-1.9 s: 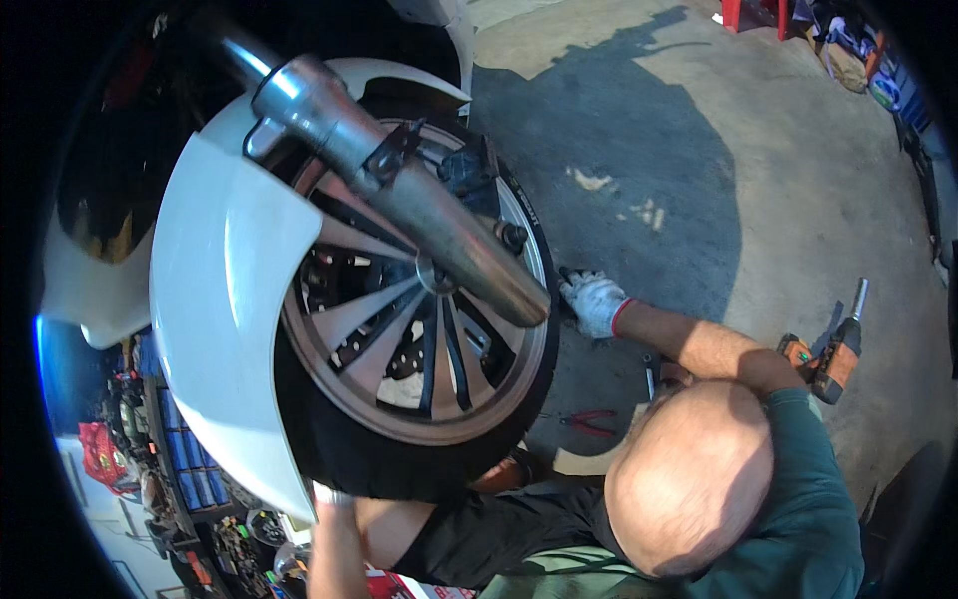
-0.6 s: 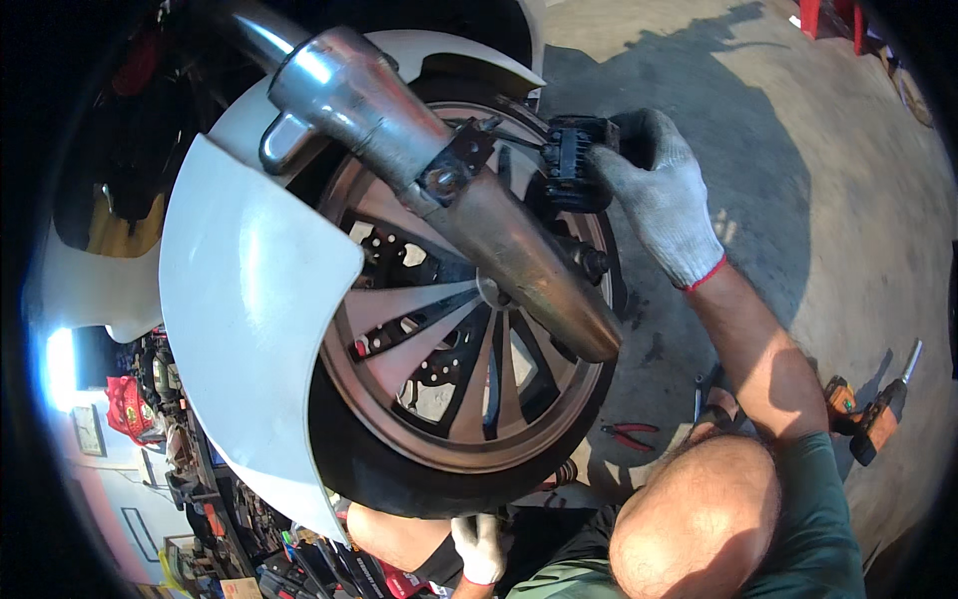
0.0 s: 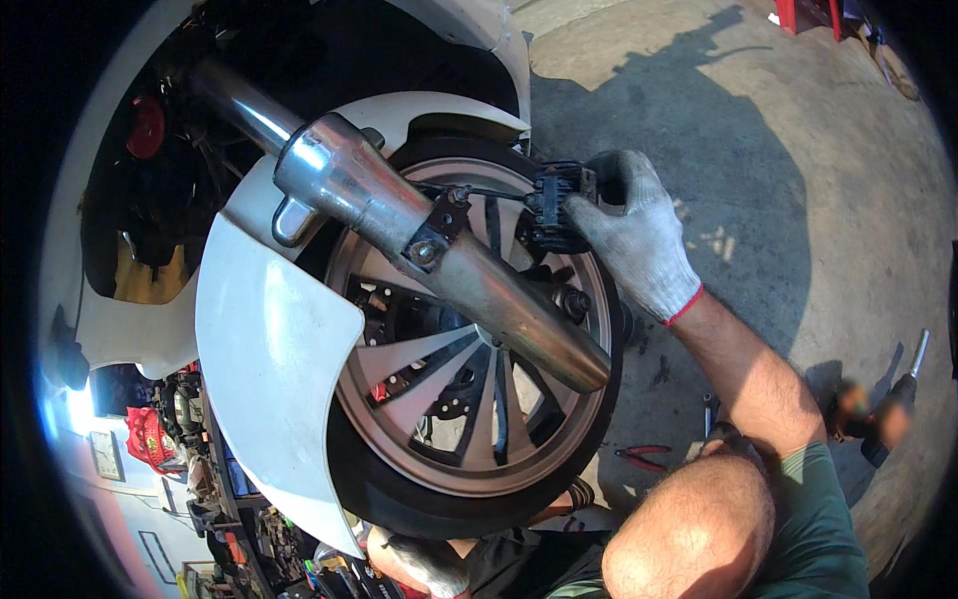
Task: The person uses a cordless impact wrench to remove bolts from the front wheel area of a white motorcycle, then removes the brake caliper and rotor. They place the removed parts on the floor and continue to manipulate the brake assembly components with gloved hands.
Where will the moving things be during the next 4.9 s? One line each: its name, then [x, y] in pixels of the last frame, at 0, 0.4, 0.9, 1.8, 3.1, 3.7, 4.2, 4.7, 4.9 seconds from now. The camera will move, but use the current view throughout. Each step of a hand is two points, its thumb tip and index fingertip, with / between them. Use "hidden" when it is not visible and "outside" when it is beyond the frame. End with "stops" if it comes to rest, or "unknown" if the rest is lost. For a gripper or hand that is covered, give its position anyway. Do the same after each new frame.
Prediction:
black finned LED auxiliary lamp with bracket: [560, 207] [561, 203] [539, 218] stops
spoked alloy scooter wheel with black tire: [476, 341] [477, 340] [478, 338] [467, 336] [511, 346] [528, 388] [530, 356] [496, 363] [502, 362]
left hand: [383, 536]/[374, 511] [399, 530]/[390, 496] [458, 504]/[443, 500] [417, 516]/[414, 501] [462, 487]/[435, 443] [476, 503]/[447, 465] [468, 494]/[428, 459] [447, 508]/[404, 475] [448, 506]/[412, 472]
right hand: [569, 204]/[598, 180] [569, 198]/[595, 176] [544, 199]/[577, 175] [591, 355]/[586, 332] [776, 396]/[795, 373] [794, 540]/[812, 513] [809, 489]/[818, 482] [660, 226]/[649, 222] [603, 209]/[594, 190]

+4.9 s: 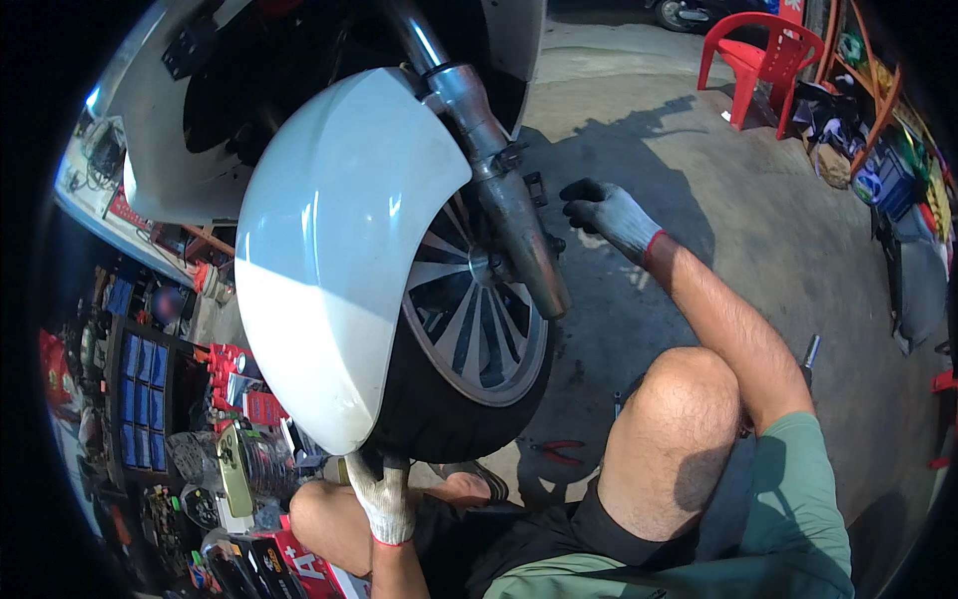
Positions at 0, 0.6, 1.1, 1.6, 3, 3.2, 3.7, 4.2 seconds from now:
black finned LED auxiliary lamp with bracket: [533, 195] [557, 182] [590, 156] [607, 153] [560, 206] [559, 206] [559, 207] [553, 212]
left hand: [398, 445]/[357, 415] [413, 445]/[381, 411] [405, 443]/[370, 411] [406, 495]/[382, 475] [545, 382]/[536, 337] [548, 380]/[539, 335] [562, 357]/[552, 321] [544, 299]/[542, 276]
right hand: [570, 208]/[562, 198] [565, 190]/[537, 161] [625, 131]/[605, 104] [607, 102]/[593, 86] [553, 139]/[551, 125] [545, 142]/[546, 129] [539, 143]/[539, 131] [533, 144]/[532, 134]

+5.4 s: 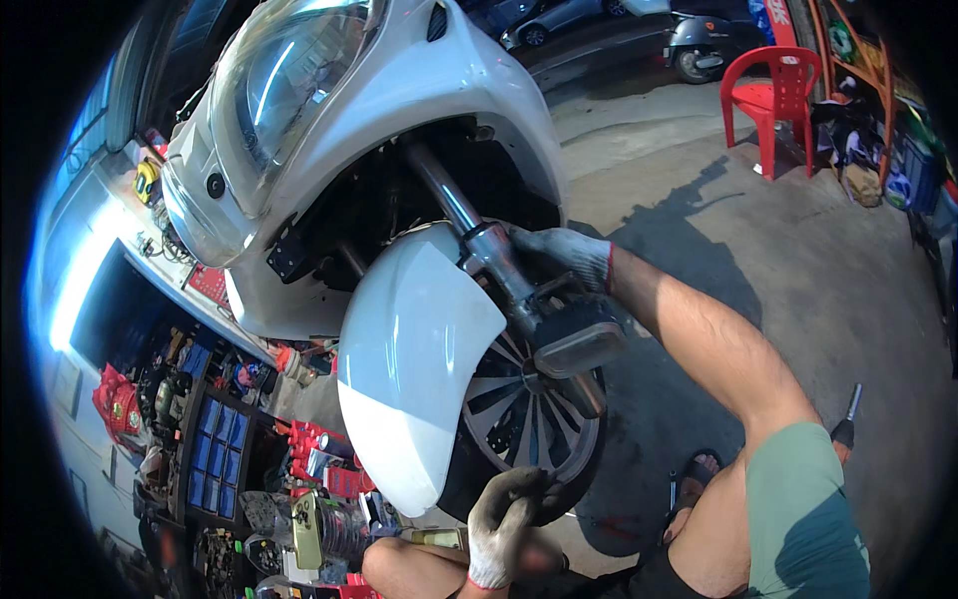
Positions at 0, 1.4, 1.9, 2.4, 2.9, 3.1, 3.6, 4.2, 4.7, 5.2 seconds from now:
left hand: [528, 495]/[532, 476] [505, 521]/[518, 500] [507, 520]/[523, 499] [496, 525]/[519, 500] [488, 534]/[508, 513] [470, 547]/[482, 517] [317, 554]/[317, 542] [438, 590]/[442, 589] [453, 543]/[447, 541] [450, 537]/[452, 538]
right hand: [513, 233]/[495, 249] [519, 233]/[493, 245] [519, 222]/[499, 233] [491, 188]/[480, 208] [505, 197]/[492, 215] [521, 193]/[508, 213] [566, 241]/[563, 243] [678, 301]/[687, 295] [717, 307]/[728, 303] [713, 309]/[727, 307]

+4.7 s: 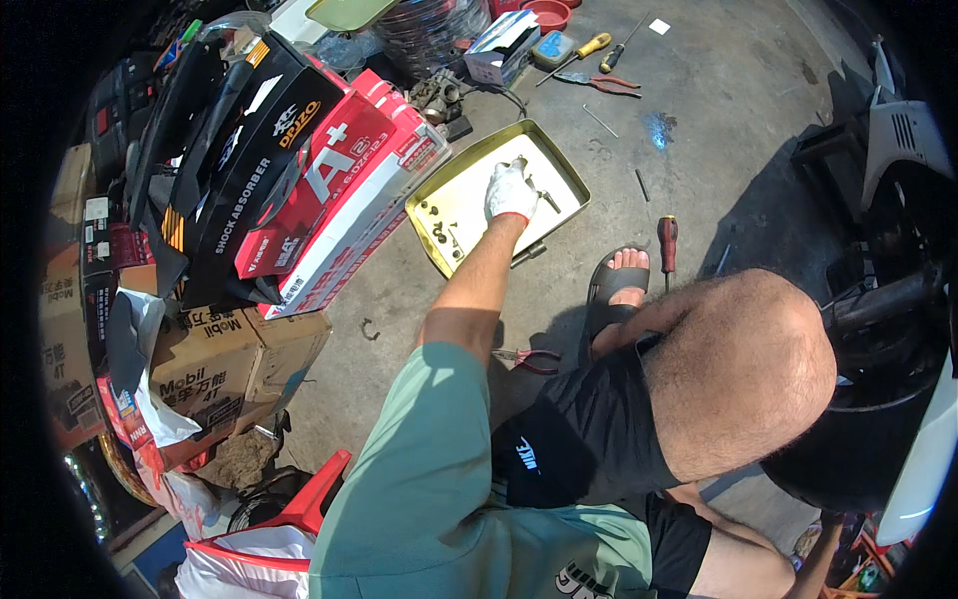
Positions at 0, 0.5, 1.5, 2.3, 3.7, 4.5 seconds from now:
small dark metal bolt: [548, 199] [542, 191] hidden [853, 516] hidden hidden
left hand: [528, 180]/[523, 166] [555, 184]/[547, 184] unknown
right hand: [834, 471]/[829, 470] [832, 464]/[825, 466] [858, 461]/[847, 465] [855, 549]/[869, 540] unknown

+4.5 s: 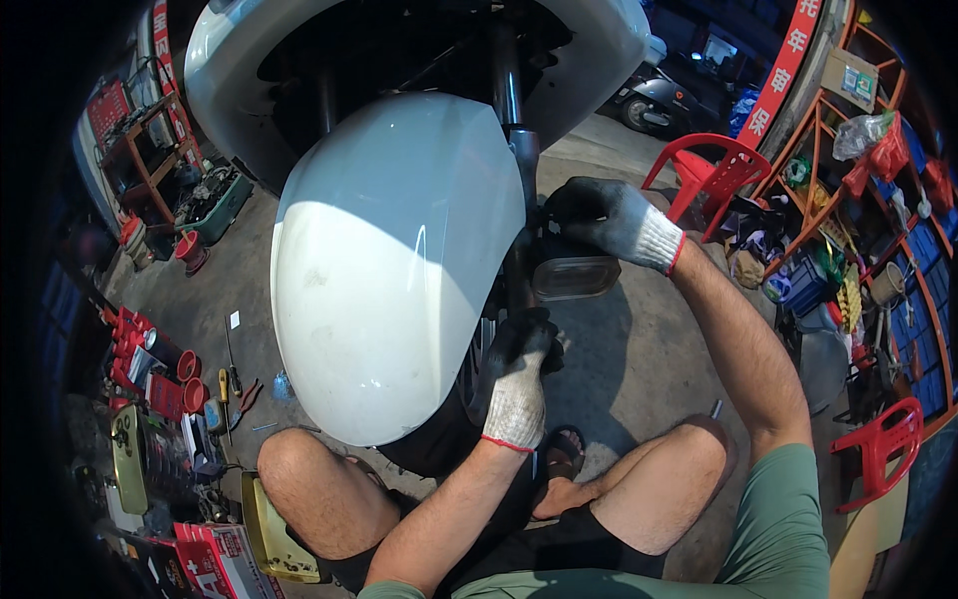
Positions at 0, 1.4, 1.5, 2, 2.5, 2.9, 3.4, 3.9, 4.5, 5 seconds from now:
left hand: [545, 329]/[547, 315] [525, 277]/[541, 267] [526, 278]/[540, 268] [515, 282]/[529, 270] [518, 286]/[519, 272] [514, 292]/[524, 279] [520, 294]/[528, 279] stops
right hand: [567, 227]/[554, 207] [585, 196]/[584, 185] [587, 199]/[585, 189] [567, 222]/[558, 204] [558, 217]/[536, 211] [555, 217]/[541, 191] [549, 219]/[540, 193] stops

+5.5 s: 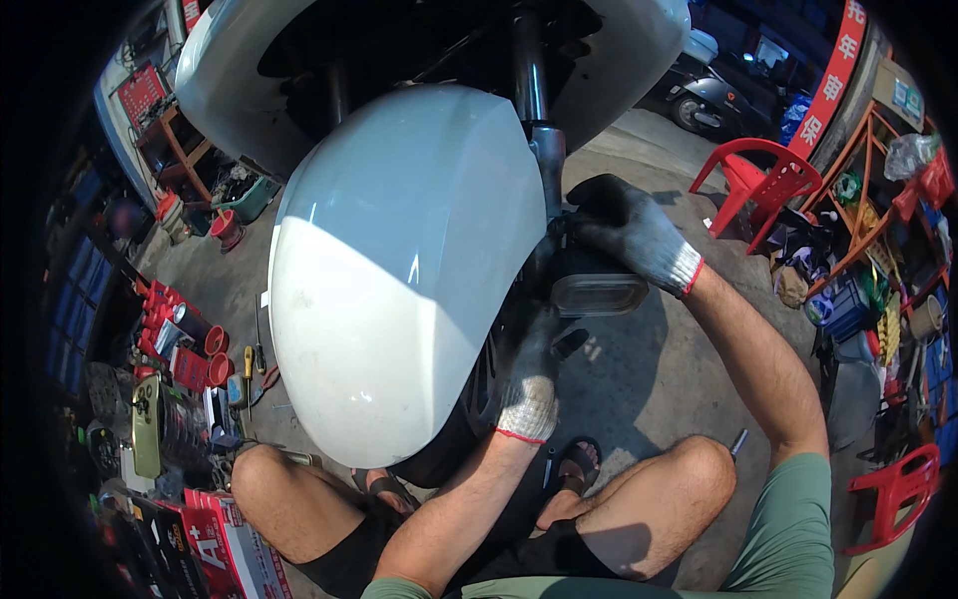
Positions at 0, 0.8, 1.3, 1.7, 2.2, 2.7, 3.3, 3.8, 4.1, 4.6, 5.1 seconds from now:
left hand: [542, 315]/[555, 294] [538, 314]/[553, 294] [546, 315]/[559, 294] [547, 323]/[557, 299] [536, 317]/[552, 296] [533, 312]/[550, 291] [531, 311]/[549, 293] [537, 317]/[551, 298] [536, 314]/[553, 298] [538, 312]/[556, 296] [430, 528]/[415, 495]
right hand: [575, 232]/[578, 193] [576, 228]/[577, 189] [576, 231]/[577, 187] [580, 233]/[578, 193] [575, 232]/[575, 192] [582, 234]/[578, 221] [573, 232]/[569, 227] [574, 230]/[572, 225] [574, 232]/[571, 225] [572, 227]/[567, 223] [608, 228]/[600, 211]

